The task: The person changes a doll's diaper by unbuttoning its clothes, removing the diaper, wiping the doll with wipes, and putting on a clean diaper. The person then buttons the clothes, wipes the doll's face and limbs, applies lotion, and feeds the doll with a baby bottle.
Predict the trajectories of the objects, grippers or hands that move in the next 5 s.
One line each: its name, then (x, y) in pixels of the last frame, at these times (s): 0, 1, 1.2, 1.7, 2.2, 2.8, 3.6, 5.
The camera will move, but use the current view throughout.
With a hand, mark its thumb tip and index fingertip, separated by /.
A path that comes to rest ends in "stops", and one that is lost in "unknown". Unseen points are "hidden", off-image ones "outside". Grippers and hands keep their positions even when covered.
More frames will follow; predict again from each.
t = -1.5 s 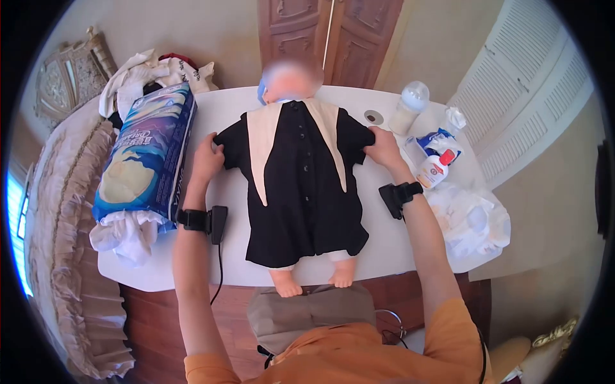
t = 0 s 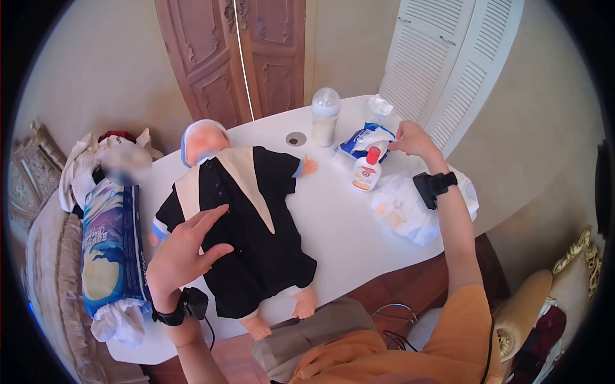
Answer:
white wet wipe: hidden hidden hidden hidden (373, 130) (338, 94) (235, 143) (230, 154)
left hand: (232, 252)/(225, 207) (234, 255)/(226, 209) (234, 256)/(227, 211) (328, 155)/(345, 151) (352, 149)/(370, 136) (325, 88)/(327, 74) (213, 139)/(220, 117) (210, 159)/(216, 135)
right hand: (394, 148)/(397, 144) (379, 117)/(377, 111) (378, 121)/(386, 107) (389, 151)/(376, 142) (363, 156)/(356, 153) (363, 154)/(357, 144) (370, 151)/(363, 141) (373, 153)/(368, 152)

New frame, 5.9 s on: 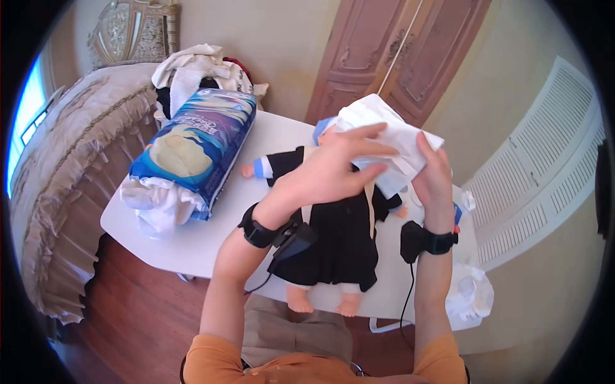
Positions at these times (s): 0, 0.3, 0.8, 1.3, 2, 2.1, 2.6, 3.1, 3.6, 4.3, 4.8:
white wet wipe: (392, 139) (371, 154) (376, 156) (394, 171) (369, 180) (370, 172) (404, 159) (376, 123) (348, 123) (352, 141) (370, 133)
left hand: (376, 170)/(393, 150) (341, 130)/(336, 94) (351, 148)/(355, 133) (365, 165)/(359, 146) (368, 161)/(363, 175) (372, 150)/(376, 166) (359, 144)/(356, 147) (331, 151)/(324, 136) (340, 150)/(335, 121) (333, 150)/(325, 131) (333, 150)/(325, 131)
right hand: (421, 134)/(408, 131) (433, 144)/(415, 135) (406, 171)/(413, 140) (415, 171)/(418, 171) (366, 202)/(377, 181) (361, 204)/(374, 169) (403, 166)/(403, 153) (377, 126)/(375, 125) (356, 132)/(351, 123) (361, 150)/(350, 137) (375, 136)/(372, 132)

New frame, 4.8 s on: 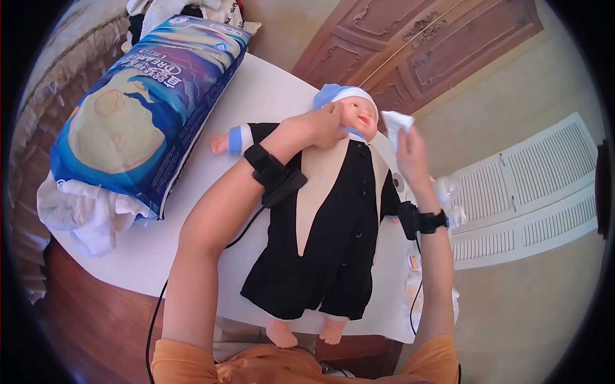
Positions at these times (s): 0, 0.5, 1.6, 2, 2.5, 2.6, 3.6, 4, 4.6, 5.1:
white wet wipe: (396, 126) (379, 123) (374, 98) (351, 122) (335, 106) (351, 97) (383, 130) (363, 126) (375, 113) (359, 134)
left hand: (344, 134)/(337, 103) (344, 135)/(336, 103) (346, 137)/(336, 110) (342, 144)/(333, 134) (326, 137)/(303, 128) (327, 139)/(304, 128) (323, 140)/(331, 119) (329, 143)/(342, 133) (320, 133)/(324, 126) (265, 145)/(263, 156)
right hand: (402, 132)/(399, 125) (379, 136)/(376, 121) (381, 107)/(372, 94) (364, 135)/(342, 121) (338, 114)/(333, 106) (334, 122)/(333, 120) (381, 138)/(377, 131) (369, 144)/(365, 136) (384, 122)/(379, 112) (374, 146)/(363, 137)

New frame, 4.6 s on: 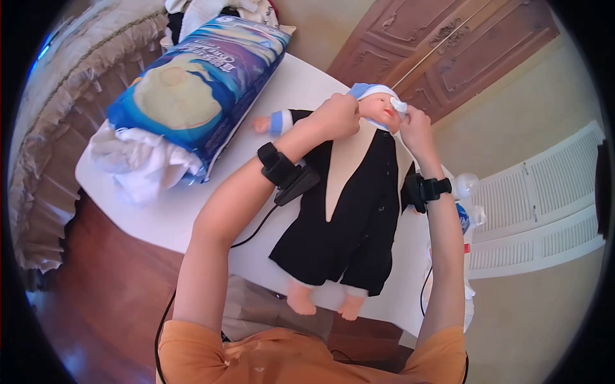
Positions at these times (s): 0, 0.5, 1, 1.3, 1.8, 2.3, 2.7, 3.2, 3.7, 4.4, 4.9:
baby doll in black outfit: (357, 190) (357, 190) (354, 185) (351, 186) (346, 192) (350, 191) (348, 192) (348, 193) (353, 190) (345, 209) (340, 206)
white wet wipe: (399, 107) (385, 125) (363, 118) (332, 81) (329, 103) (306, 80) (316, 89) (343, 92) (382, 105) (461, 193) (441, 202)
left hand: (351, 121)/(355, 115) (303, 128)/(300, 139) (281, 117)/(282, 120) (308, 116)/(291, 92) (325, 110)/(315, 83) (331, 105)/(315, 82) (333, 105)/(300, 74) (328, 103)/(308, 72) (316, 98)/(294, 73) (422, 220)/(432, 206) (409, 208)/(410, 191)
right hand: (407, 114)/(402, 106) (397, 135)/(388, 127) (379, 119)/(364, 113) (342, 85)/(333, 76) (333, 107)/(329, 110) (314, 103)/(304, 95) (334, 122)/(315, 114) (358, 100)/(342, 80) (398, 109)/(387, 91) (456, 207)/(458, 194) (440, 214)/(441, 202)

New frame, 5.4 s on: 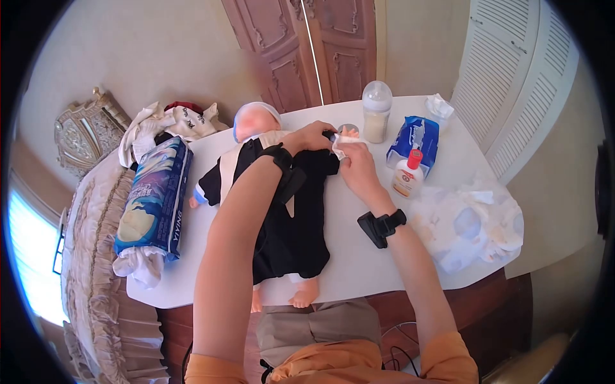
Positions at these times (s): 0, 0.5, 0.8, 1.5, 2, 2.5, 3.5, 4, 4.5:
baby doll in black outfit: (280, 204) (280, 207) (279, 209) (259, 186) (277, 215) (261, 203) (255, 196) stops
white wet wipe: (346, 145) (356, 153) (352, 139) (347, 155) (338, 181) (301, 189) (300, 173) (287, 188) (267, 278)
left hand: (334, 151)/(336, 135) (337, 162)/(338, 144) (338, 159)/(338, 145) (342, 166)/(335, 154) (298, 182)/(290, 155) (254, 213)/(224, 196) (249, 208)/(228, 210) (262, 214)/(257, 204) (268, 227)/(238, 206)
right hand: (348, 158)/(338, 146) (362, 146)/(356, 137) (348, 153)/(344, 145) (343, 158)/(347, 159) (338, 178)/(335, 178) (303, 196)/(300, 195) (301, 179)/(296, 177) (294, 195)/(287, 188) (286, 283)/(268, 291)

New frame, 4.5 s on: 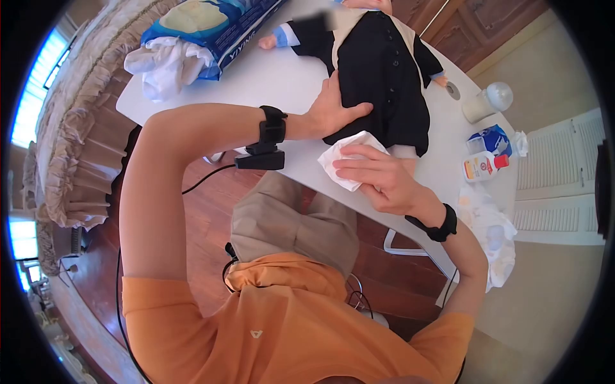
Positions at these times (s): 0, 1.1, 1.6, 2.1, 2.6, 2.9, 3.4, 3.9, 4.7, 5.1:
baby doll in black outfit: (375, 72) (381, 77) (380, 76) (384, 71) (389, 71) (388, 72) (387, 69) (381, 70) (388, 68) (381, 65)
white wet wipe: (351, 159) (399, 159) (404, 161) (396, 163) (422, 156) (407, 169) (455, 144) (416, 173) (444, 179) (441, 170)
left hand: (369, 109)/(342, 68) (341, 177)/(384, 155) (368, 169)/(388, 144) (369, 161)/(383, 149) (371, 160)/(382, 149) (374, 159)/(384, 147) (410, 145)/(430, 130) (397, 149)/(424, 154) (425, 143)/(457, 147) (416, 148)/(441, 148)
right hand: (366, 177)/(344, 174) (407, 158)/(396, 154) (416, 170)/(414, 155) (391, 193)/(382, 183) (422, 174)/(415, 156) (421, 151)/(411, 145) (464, 159)/(465, 141) (429, 190)/(419, 175) (457, 170)/(449, 156) (441, 166)/(440, 156)

